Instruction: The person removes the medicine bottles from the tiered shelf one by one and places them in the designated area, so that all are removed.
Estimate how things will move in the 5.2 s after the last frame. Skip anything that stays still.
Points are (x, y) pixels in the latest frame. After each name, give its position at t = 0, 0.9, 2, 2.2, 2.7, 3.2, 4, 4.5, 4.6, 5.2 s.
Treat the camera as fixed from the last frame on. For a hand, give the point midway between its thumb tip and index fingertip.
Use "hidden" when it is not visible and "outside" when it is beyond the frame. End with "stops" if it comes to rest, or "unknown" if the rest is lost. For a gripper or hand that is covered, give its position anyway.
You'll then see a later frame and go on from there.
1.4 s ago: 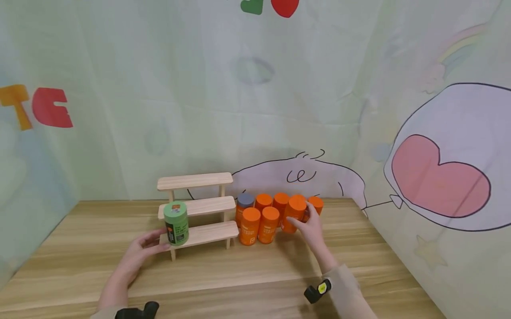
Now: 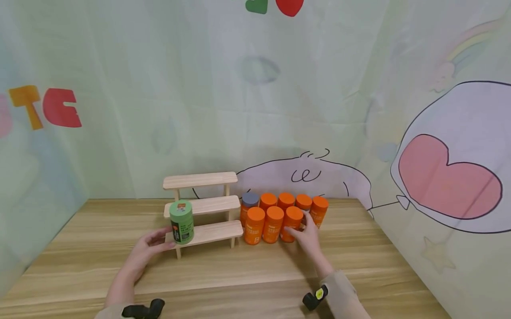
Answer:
green medicine bottle: (182, 222) (182, 222) (182, 222) (182, 222) (182, 222) (181, 222) (181, 223) (182, 222) (184, 220) (216, 208)
right hand: (281, 217) (283, 205) (231, 188) (215, 194) (186, 202) (174, 209) (170, 212) (171, 211) (174, 210) (206, 198)

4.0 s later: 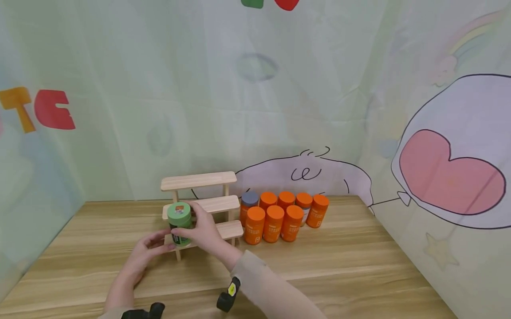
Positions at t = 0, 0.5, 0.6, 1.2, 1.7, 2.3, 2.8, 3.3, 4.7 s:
green medicine bottle: (180, 224) (181, 224) (183, 222) (216, 208) (249, 198) (294, 194) (319, 201) (317, 216) hidden
right hand: (168, 214) (170, 213) (172, 211) (205, 199) (238, 188) (283, 185) (308, 191) (307, 207) unknown

